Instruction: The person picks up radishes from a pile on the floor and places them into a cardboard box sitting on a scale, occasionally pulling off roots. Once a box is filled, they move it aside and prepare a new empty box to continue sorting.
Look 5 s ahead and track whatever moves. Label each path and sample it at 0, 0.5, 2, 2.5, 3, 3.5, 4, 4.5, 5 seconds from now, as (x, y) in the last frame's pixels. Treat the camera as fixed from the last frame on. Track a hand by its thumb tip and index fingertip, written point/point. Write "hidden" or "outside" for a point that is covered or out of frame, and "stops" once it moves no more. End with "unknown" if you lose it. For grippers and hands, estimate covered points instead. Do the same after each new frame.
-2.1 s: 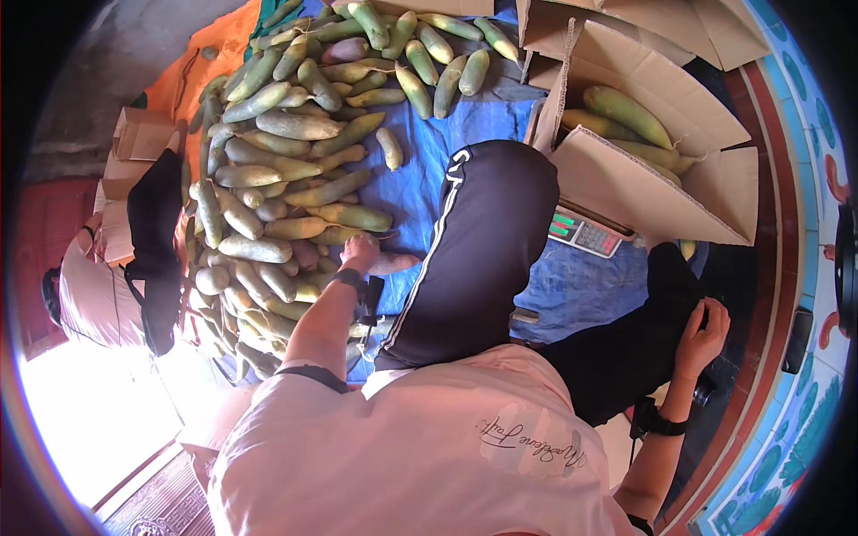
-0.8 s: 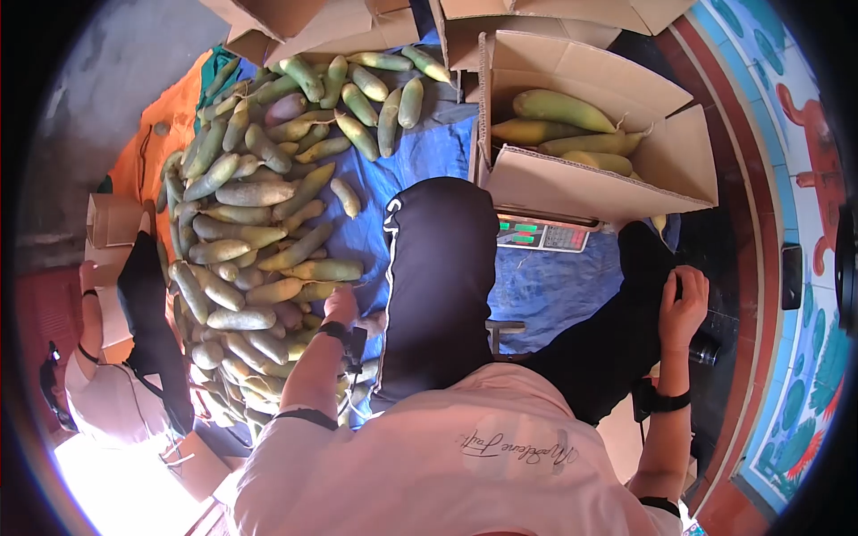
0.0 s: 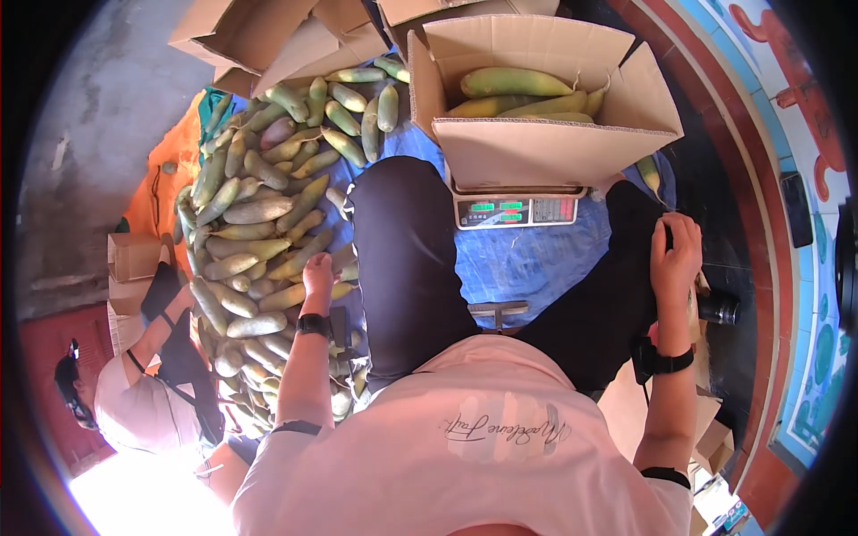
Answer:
yellowish-green radish: (341, 260) (310, 154) (498, 100) stops
purplish-red radish: (361, 306) (361, 306) (361, 306) (361, 306) (361, 306) (373, 310) (348, 265) (489, 52) (591, 102)
left hand: (329, 255)/(330, 254) (273, 181)/(281, 172) (374, 114)/(381, 103) (302, 187)/(303, 183) (367, 314)/(358, 307) (383, 319)/(369, 319) (352, 270)/(339, 265) (459, 45)/(424, 40) (432, 98)/(420, 76)

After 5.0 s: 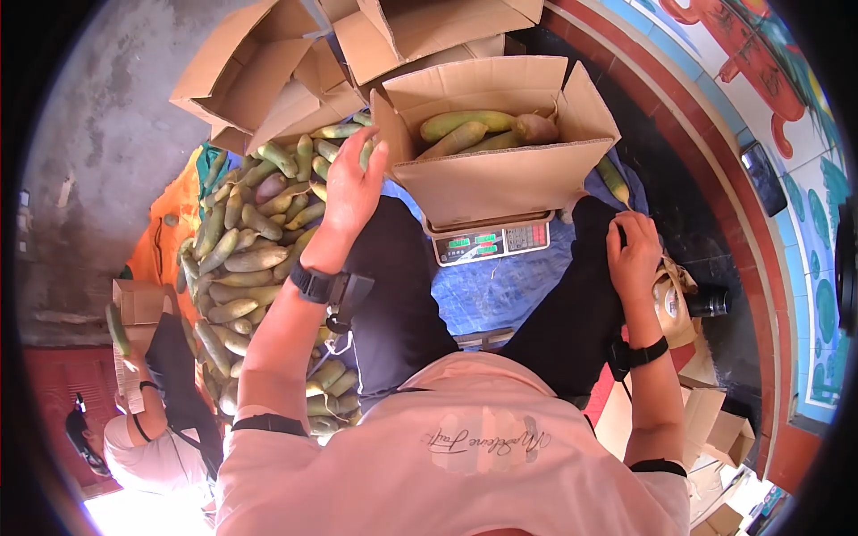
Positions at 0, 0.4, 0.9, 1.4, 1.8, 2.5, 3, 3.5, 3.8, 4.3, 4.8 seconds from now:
empty open cardboard box: (630, 415) (630, 415) (630, 415) (630, 415) (670, 432) (668, 392) hidden outside outside outside outside
left hand: (384, 147)/(375, 129) (364, 161)/(360, 155) (362, 160)/(359, 155) (359, 165)/(361, 156) (366, 158)/(367, 152) (367, 170)/(365, 163) (360, 186)/(352, 175) (358, 200)/(345, 182) stops
right hand: (616, 227)/(619, 223) (617, 229)/(621, 224) (617, 229)/(621, 225) (633, 240)/(638, 236) (695, 372)/(713, 370) (691, 397)/(705, 391) (742, 125)/(746, 86) outside outside outside outside

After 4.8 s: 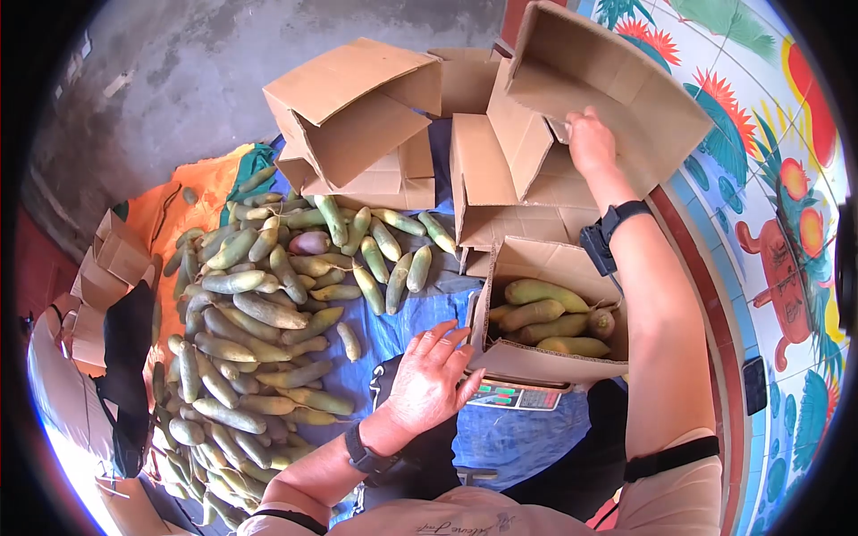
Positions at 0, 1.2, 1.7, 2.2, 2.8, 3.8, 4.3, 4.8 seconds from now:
empty open cardboard box: (603, 100) (602, 130) stops
left hand: (477, 373)/(469, 350) (463, 371)/(454, 358) (465, 368)/(462, 358) (433, 370)/(430, 357) (466, 308)/(453, 296) (481, 291)/(463, 290) (485, 296)/(464, 297) (483, 288)/(456, 289)
right hand: (574, 130)/(572, 127) (674, 411)/(677, 401) (671, 439)/(673, 434) (648, 430)/(649, 427) (649, 448)/(649, 445) (682, 371)/(677, 370) (648, 312)/(649, 319) (646, 316)/(646, 317)

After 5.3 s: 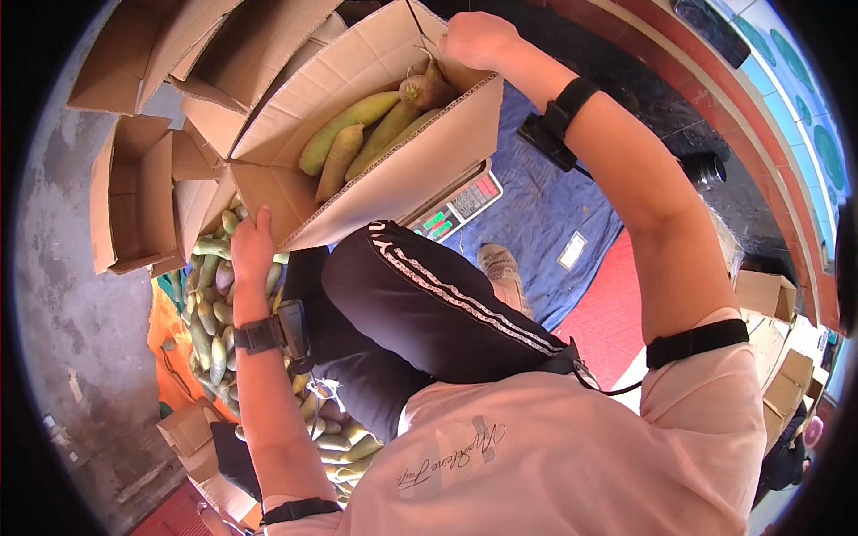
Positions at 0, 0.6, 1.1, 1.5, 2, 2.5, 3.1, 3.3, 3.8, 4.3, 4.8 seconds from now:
open cardboard box of radishes: (367, 134) (368, 134) (368, 135) (368, 136) (377, 141) (530, 134) (652, 284) (649, 294) (634, 289) (634, 289) (651, 298)
left hand: (263, 205)/(262, 222) (264, 204)/(260, 224) (264, 204)/(260, 224) (266, 207)/(262, 227) (268, 221)/(273, 231) (372, 152)/(369, 160) (596, 264)/(583, 265) (601, 274)/(587, 281) (382, 229)/(377, 241) (316, 306)/(301, 294) (326, 305)/(309, 295)
right hand: (447, 42)/(458, 43) (452, 38)/(459, 46) (452, 39)/(458, 46) (452, 39)/(460, 46) (472, 45)/(477, 44) (674, 129)/(678, 128) (711, 326)/(715, 333) (704, 335)/(707, 339) (751, 218)/(739, 228) (543, 69)/(532, 79) (556, 231)/(560, 232)

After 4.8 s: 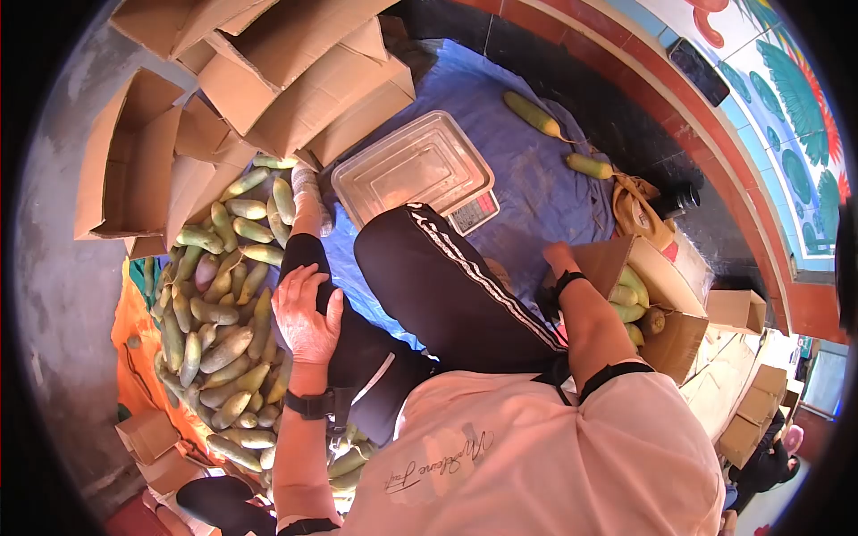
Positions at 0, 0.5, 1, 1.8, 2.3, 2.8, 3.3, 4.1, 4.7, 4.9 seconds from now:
open cardboard box of radishes: (637, 306) (638, 302) (672, 330) (698, 270) hidden hidden hidden hidden hidden hidden
empty open cardboard box: (188, 20) (188, 20) (188, 20) (188, 20) outside outside outside (406, 106) (383, 134) (387, 134)
left hand: (345, 289)/(324, 279) (350, 280)/(332, 274) (348, 275)/(333, 270) (361, 281)/(340, 276) (344, 287)/(324, 281) (341, 282)/(321, 277) (339, 281)/(316, 274) (358, 280)/(327, 245) (348, 276)/(315, 251) (348, 276)/(317, 252)
right hand: (546, 248)/(549, 250) (560, 246)/(563, 250) (625, 280)/(627, 281) (591, 164)/(596, 169) outside outside outside (537, 36)/(547, 43) (500, 54)/(517, 59) (506, 59)/(517, 62)

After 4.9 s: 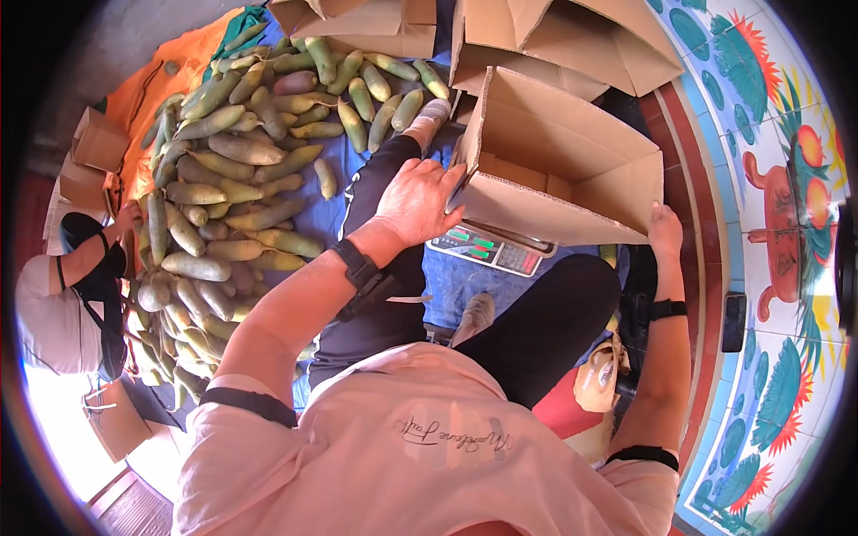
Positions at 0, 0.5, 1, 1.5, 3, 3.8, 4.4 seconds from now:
large pale green radish: (196, 267) (196, 267) (196, 267) (196, 267) (196, 267) (203, 271) (236, 211)
left hand: (458, 207)/(459, 169) (454, 210)/(458, 174) (453, 212)/(456, 177) (453, 211)/(454, 177) (225, 275)/(224, 258) (228, 278)/(212, 253) (169, 235)/(174, 222)
right hand: (655, 202)/(655, 210) (649, 205)/(659, 193) outside outside (593, 243)/(589, 243) (583, 241)/(580, 241) (574, 250)/(575, 245)

